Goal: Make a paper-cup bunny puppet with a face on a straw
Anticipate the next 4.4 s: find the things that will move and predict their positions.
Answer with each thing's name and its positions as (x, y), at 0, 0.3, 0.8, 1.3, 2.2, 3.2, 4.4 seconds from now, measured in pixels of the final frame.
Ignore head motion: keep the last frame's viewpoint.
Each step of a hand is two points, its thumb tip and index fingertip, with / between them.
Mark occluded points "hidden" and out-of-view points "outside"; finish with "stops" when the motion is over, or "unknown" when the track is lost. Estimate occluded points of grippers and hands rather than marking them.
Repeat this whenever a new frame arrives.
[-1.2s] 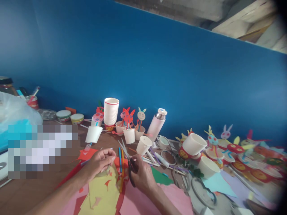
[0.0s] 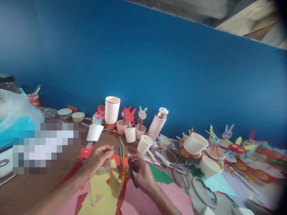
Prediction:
black-handled scissors: (129, 160) (125, 162) (123, 165) (125, 164) (121, 167) (129, 157) (130, 159)
left hand: (115, 151)/(113, 153) (116, 152)/(115, 155) (114, 152)/(114, 154) (114, 150)/(116, 149) (114, 151)/(113, 152) (117, 151)/(115, 156) (119, 154)/(123, 164)
right hand: (126, 171)/(128, 164) (126, 172)/(126, 164) (124, 176)/(125, 169) (121, 178)/(125, 169) (122, 182)/(124, 172) (135, 169)/(132, 158) (130, 165)/(129, 166)

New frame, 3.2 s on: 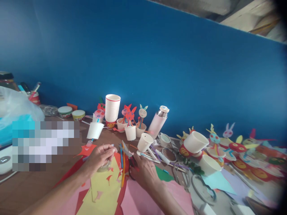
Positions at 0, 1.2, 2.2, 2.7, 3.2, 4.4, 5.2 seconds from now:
left hand: (117, 149)/(115, 154) (120, 152)/(123, 162) (124, 159)/(126, 169) (124, 161)/(125, 171) (124, 161)/(124, 171) unknown
right hand: (135, 167)/(133, 156) (131, 163)/(129, 163) (136, 159)/(134, 162) (159, 150)/(157, 152) (172, 146)/(171, 148) (167, 153)/(166, 157) (168, 150)/(168, 151)

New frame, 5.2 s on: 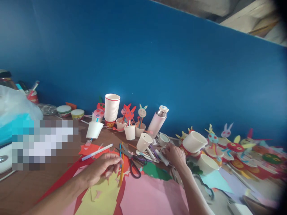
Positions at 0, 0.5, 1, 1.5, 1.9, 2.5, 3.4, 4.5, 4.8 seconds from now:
left hand: (122, 158)/(120, 168) (119, 153)/(121, 161) (124, 166)/(126, 173) (130, 168)/(129, 168) (127, 163)/(124, 167) (124, 159)/(118, 171) (123, 158)/(123, 167) (123, 160)/(123, 169) (120, 157)/(122, 165)
right hand: (167, 149)/(167, 151) (157, 144)/(157, 150) (141, 153)/(142, 155) (131, 164)/(132, 157) (131, 162)/(130, 156) (128, 164)/(125, 164) (161, 154)/(157, 153) (159, 166)/(152, 163) (159, 153)/(157, 157)

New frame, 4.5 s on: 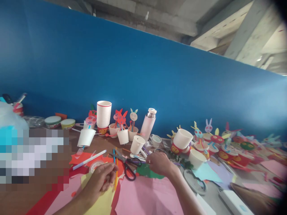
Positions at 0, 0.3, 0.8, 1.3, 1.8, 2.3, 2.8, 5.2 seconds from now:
small red paper cutout: hidden hidden (103, 178) (103, 181) (105, 180) (114, 169) (117, 163) (115, 170)
left hand: (117, 162)/(118, 172) (114, 160)/(116, 168) (106, 154)/(116, 156) (109, 155)/(119, 157) (111, 157)/(121, 159) (116, 161)/(116, 167) (117, 160)/(115, 166) (111, 166)/(114, 169)
right hand: (153, 165)/(147, 165) (152, 153)/(150, 157) (112, 175)/(109, 176) (111, 178)/(109, 180) (110, 182)/(104, 180) (118, 169)/(114, 171) (121, 164)/(119, 164) (114, 171)/(117, 175)

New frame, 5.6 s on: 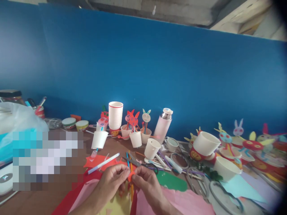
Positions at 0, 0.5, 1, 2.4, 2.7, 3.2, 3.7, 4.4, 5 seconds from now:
small red paper cutout: (131, 176) (131, 174) (128, 179) (128, 186) (128, 186) (128, 184) (129, 182) stops
left hand: (131, 167)/(129, 179) (131, 171)/(128, 179) (130, 174)/(126, 180) (130, 178)/(126, 183) (130, 178)/(126, 184) (130, 179)/(126, 184) (129, 178)/(126, 185) (129, 179)/(125, 186) (129, 171)/(125, 185)
right hand: (131, 175)/(134, 181) (133, 173)/(135, 180) (134, 172)/(137, 180) (130, 178)/(132, 187) (131, 180)/(131, 188) (131, 182)/(130, 188) unknown

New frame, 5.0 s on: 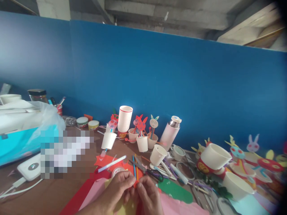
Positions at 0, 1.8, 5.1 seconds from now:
orange straw: (137, 173) (137, 173) (140, 179)
left hand: (137, 175)/(133, 187) (141, 182)/(137, 189) unknown

